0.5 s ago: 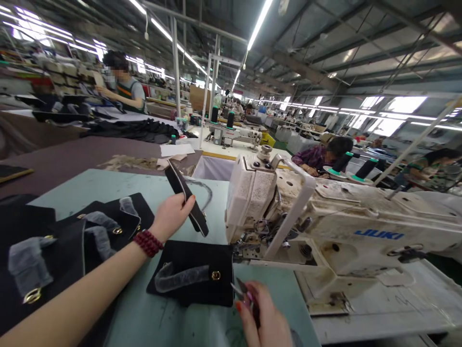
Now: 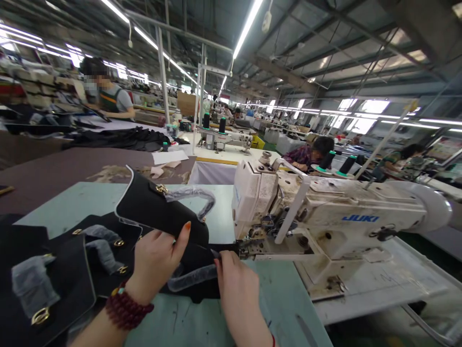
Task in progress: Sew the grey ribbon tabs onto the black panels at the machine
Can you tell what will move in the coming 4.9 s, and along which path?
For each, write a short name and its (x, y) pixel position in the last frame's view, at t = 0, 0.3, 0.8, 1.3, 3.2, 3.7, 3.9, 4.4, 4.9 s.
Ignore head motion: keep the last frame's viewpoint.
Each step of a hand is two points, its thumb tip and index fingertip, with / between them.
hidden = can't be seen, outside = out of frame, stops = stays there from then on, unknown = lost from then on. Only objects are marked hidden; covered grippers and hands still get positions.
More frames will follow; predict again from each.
black panel with wrapped handle: (196, 272) (196, 272) (196, 272) hidden (180, 272) (181, 269) (181, 268) (187, 271) (188, 271)
pink thread snips: (216, 254) (223, 251) (239, 290) (287, 291) (280, 289) stops
right hand: (222, 263)/(222, 260) (227, 261)/(226, 254) (240, 295)/(242, 288) (261, 273)/(252, 270) (239, 272)/(232, 296) (240, 269)/(233, 292) stops

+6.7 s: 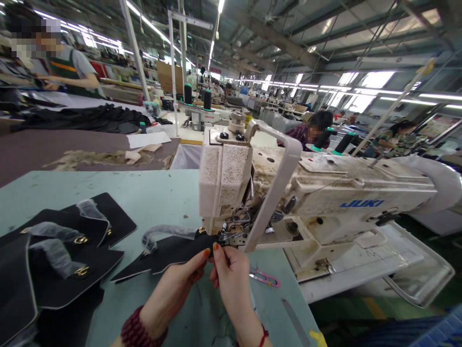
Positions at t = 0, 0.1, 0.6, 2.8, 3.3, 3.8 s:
black panel with wrapped handle: (168, 254) (166, 254) (164, 259) hidden (177, 289) (178, 295)
left hand: (208, 249)/(203, 271) (206, 248)/(195, 274) (207, 248)/(193, 276) unknown

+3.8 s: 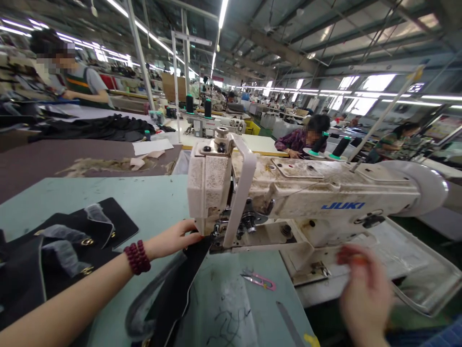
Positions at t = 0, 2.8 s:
black panel with wrapped handle: (173, 292) (196, 294)
left hand: (205, 238)/(207, 236) (208, 245)/(208, 259)
right hand: (348, 253)/(339, 244) (213, 272)/(217, 294)

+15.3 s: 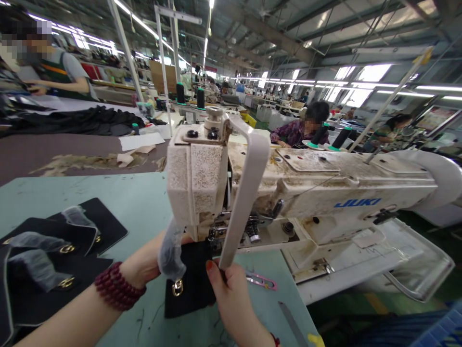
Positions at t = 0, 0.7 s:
black panel with wrapped handle: (189, 270) (178, 260)
left hand: (207, 239)/(207, 221) (182, 293)/(188, 291)
right hand: (208, 260)/(214, 285) (204, 290)/(193, 306)

